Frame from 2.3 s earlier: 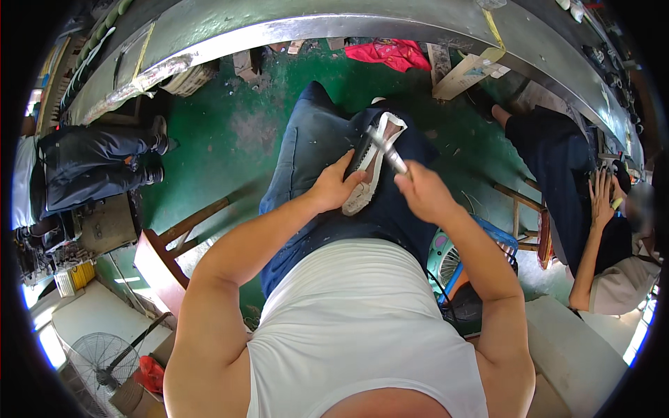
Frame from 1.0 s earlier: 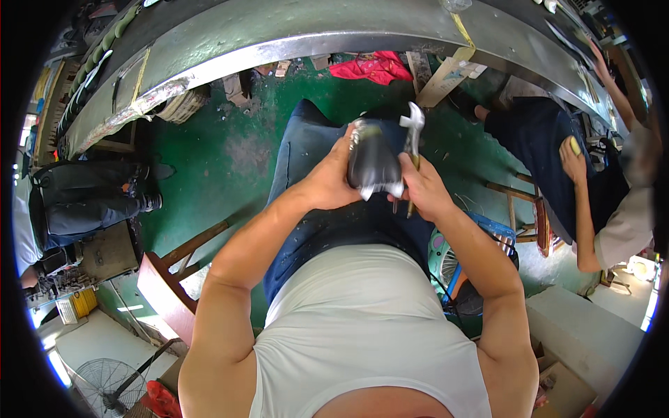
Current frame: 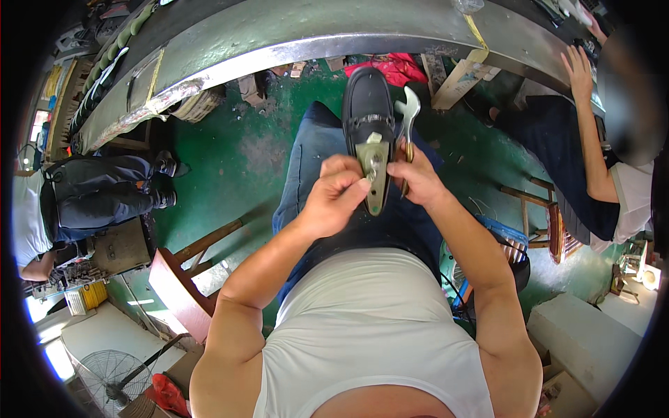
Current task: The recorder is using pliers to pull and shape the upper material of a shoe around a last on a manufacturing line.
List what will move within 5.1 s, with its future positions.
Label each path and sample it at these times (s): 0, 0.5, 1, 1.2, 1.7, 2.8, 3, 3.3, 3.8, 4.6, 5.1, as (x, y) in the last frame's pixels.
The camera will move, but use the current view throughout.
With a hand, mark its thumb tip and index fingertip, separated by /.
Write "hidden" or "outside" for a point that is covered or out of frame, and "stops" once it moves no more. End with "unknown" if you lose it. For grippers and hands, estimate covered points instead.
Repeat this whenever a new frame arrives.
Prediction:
metal lasting pliers: (406, 127) (422, 78) (513, 29) (507, 28) (519, 49) (523, 47) (514, 34) (512, 26) (459, 126) (391, 169) (387, 167)
black loafer on a last: (369, 136) (359, 85) outside outside outside stops
black loafer on a last: hidden hidden outside outside outside outside outside outside (272, 27) (360, 174) (363, 171)
black loafer on a last: hidden outside outside outside outside outside outside (228, 18) (221, 36) stops
left hand: (364, 188)/(356, 192) (367, 161)/(337, 100) outside outside outside outside (235, 9)/(218, 21) (245, 57)/(224, 25) outside (356, 144)/(354, 122) (361, 142)/(360, 120)
right hand: (391, 169)/(384, 142) (411, 112)/(415, 92) (516, 40)/(525, 35) (514, 42)/(524, 36) (523, 58)/(531, 52) (523, 53)/(532, 50) (517, 45)/(526, 41) (515, 39)/(527, 37) (455, 152)/(454, 143) (394, 192)/(388, 190) (402, 192)/(404, 177)

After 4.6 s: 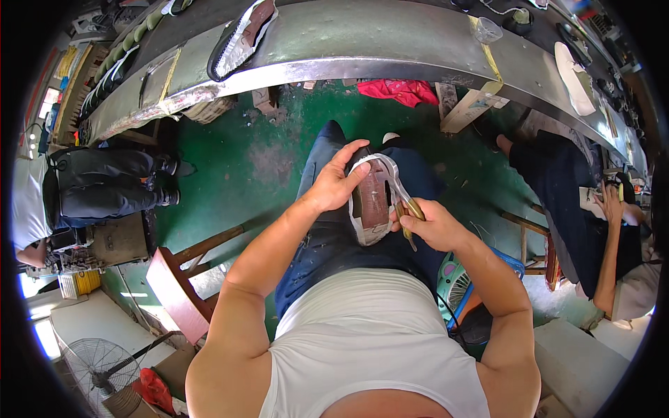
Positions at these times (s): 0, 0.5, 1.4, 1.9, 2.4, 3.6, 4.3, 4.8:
metal lasting pliers: (400, 195) (396, 191) (424, 170) (417, 174) (429, 199) (408, 192) (406, 175) (421, 195)
black loafer on a last: (370, 199) (374, 196) (388, 213) (384, 187) (391, 190) (391, 182) (386, 185) (384, 191)
left hand: (368, 167)/(367, 144) (373, 166)/(373, 143) (386, 237)/(383, 182) (370, 192)/(369, 181) (375, 222)/(368, 179) (380, 199)/(383, 176) (375, 201)/(370, 175) (364, 219)/(365, 174)
right hand: (402, 218)/(396, 215) (408, 217)/(411, 203) (411, 201)/(412, 178) (400, 194)/(406, 189) (427, 224)/(427, 213) (424, 214)/(426, 197) (410, 190)/(421, 192) (418, 218)/(420, 218)

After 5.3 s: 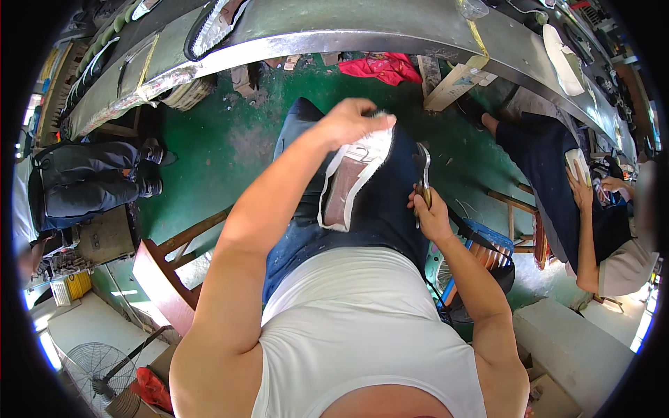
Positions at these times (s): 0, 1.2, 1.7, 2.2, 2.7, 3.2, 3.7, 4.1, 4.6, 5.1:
metal lasting pliers: (423, 176) (387, 185) (391, 181) (392, 156) (386, 172) (376, 207) (396, 207) (398, 189) stops
black loafer on a last: (355, 172) (365, 175) (366, 175) (367, 176) (366, 178) (364, 178) (370, 178) (360, 172) outside outside
left hand: (391, 130)/(375, 117) (367, 165)/(361, 144) (368, 170)/(374, 145) (370, 174)/(376, 149) (369, 172)/(354, 145) (370, 169)/(364, 148) (360, 205)/(347, 169) (348, 195)/(345, 161) outside outside
right hand: (416, 197)/(414, 191) (386, 206)/(392, 204) (391, 196)/(385, 202) (394, 161)/(398, 179) (392, 184)/(401, 187) (392, 223)/(394, 210) (405, 218)/(411, 227) (405, 206)/(405, 217) (406, 200)/(396, 212) (409, 197)/(398, 210)

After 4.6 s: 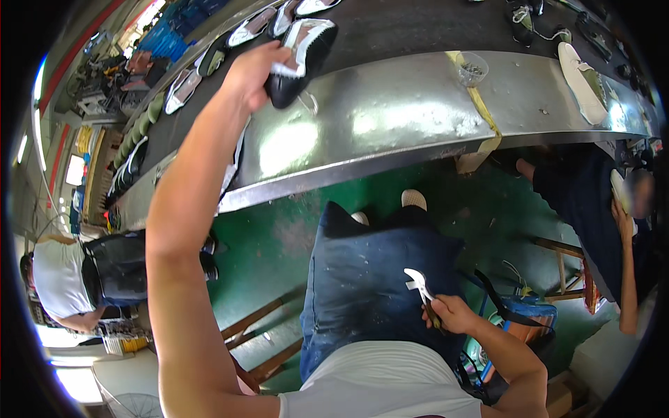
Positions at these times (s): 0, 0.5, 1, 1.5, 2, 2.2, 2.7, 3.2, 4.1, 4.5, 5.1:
metal lasting pliers: (423, 294) (427, 291) (428, 290) (414, 289) (401, 287) (401, 286) (398, 278) (434, 296) (427, 278) (426, 276) (420, 304)
black loafer on a last: (232, 162) (232, 162) (237, 186) (375, 287) (379, 286) (382, 286) (379, 286) (384, 317) (401, 274) (397, 273) (403, 267)
left hand: (291, 50)/(285, 46) (263, 75)/(255, 60) (227, 147)/(233, 126) (356, 263)/(363, 237) (368, 267)/(368, 239) (371, 265)/(371, 239) (369, 264)/(372, 244) (379, 341)/(366, 298) (376, 295)/(392, 268) (373, 295)/(385, 273) (389, 305)/(377, 268)
right hand: (433, 301)/(426, 312) (436, 298)/(427, 309) (438, 297)/(429, 309) (415, 316)/(417, 305) (398, 306)/(392, 304) (402, 309)/(398, 307) (408, 298)/(413, 290) (414, 328)/(420, 311) (417, 291)/(420, 272) (417, 289)/(423, 273) (435, 314)/(429, 296)

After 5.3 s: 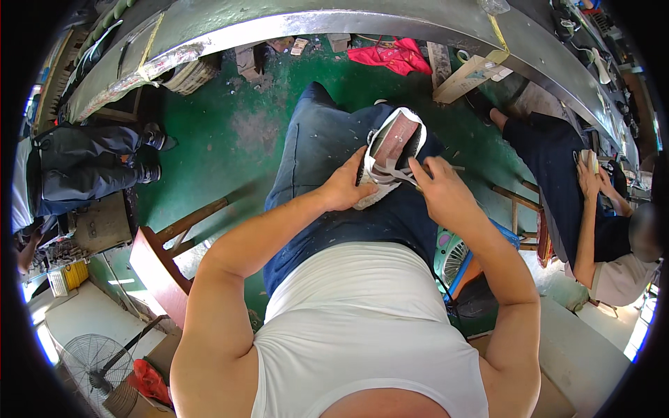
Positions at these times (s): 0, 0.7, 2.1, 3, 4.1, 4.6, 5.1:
metal lasting pliers: (403, 176) (399, 156) (377, 185) (426, 173) (400, 148) (396, 156) (422, 137)
black loafer on a last: (389, 156) (387, 151) (380, 155) (380, 159) (376, 158) stops
left hand: (375, 189)/(365, 147) (363, 151)/(362, 137) (364, 184)/(352, 146) (386, 149)/(368, 116) (363, 130)/(374, 133) (375, 128)/(371, 123) (383, 130)/(377, 130)
right hand: (423, 191)/(414, 165) (416, 179)/(419, 154) (388, 192)/(400, 188) (421, 196)/(420, 193) (411, 165)/(420, 163) (387, 172)/(390, 181) (425, 147)/(420, 161)

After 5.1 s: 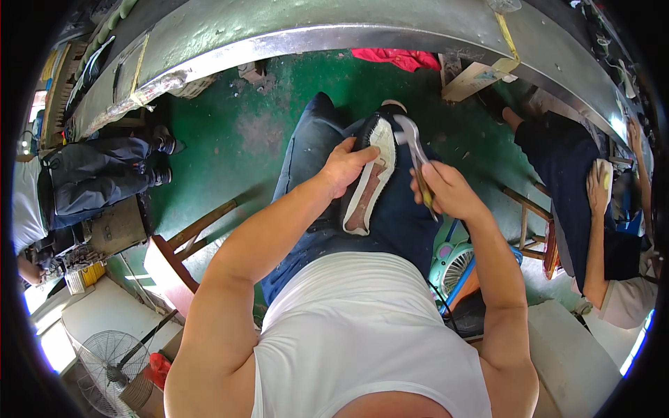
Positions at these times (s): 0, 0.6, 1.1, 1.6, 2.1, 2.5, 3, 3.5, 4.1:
metal lasting pliers: (417, 159) (413, 181) (394, 196) (398, 209) (401, 217) (407, 226) (405, 198) (420, 168) (402, 167)
black loafer on a last: (369, 175) (367, 177) (369, 177) (370, 179) (377, 173) (373, 180) (371, 181) (367, 195) (364, 195)
left hand: (377, 149)/(373, 145) (382, 155)/(373, 146) (381, 156)/(375, 148) (381, 158)/(374, 151) (378, 177)/(357, 141) (370, 207)/(348, 164) (359, 218)/(348, 158) (384, 191)/(371, 151) (386, 190)/(369, 149)
right hand: (419, 171)/(415, 183) (419, 203)/(428, 203) (408, 213)/(410, 194) (410, 222)/(416, 210) (418, 229)/(424, 223) (420, 242)/(428, 234) (406, 221)/(413, 223) (415, 189)/(412, 195) (407, 185)/(413, 195)

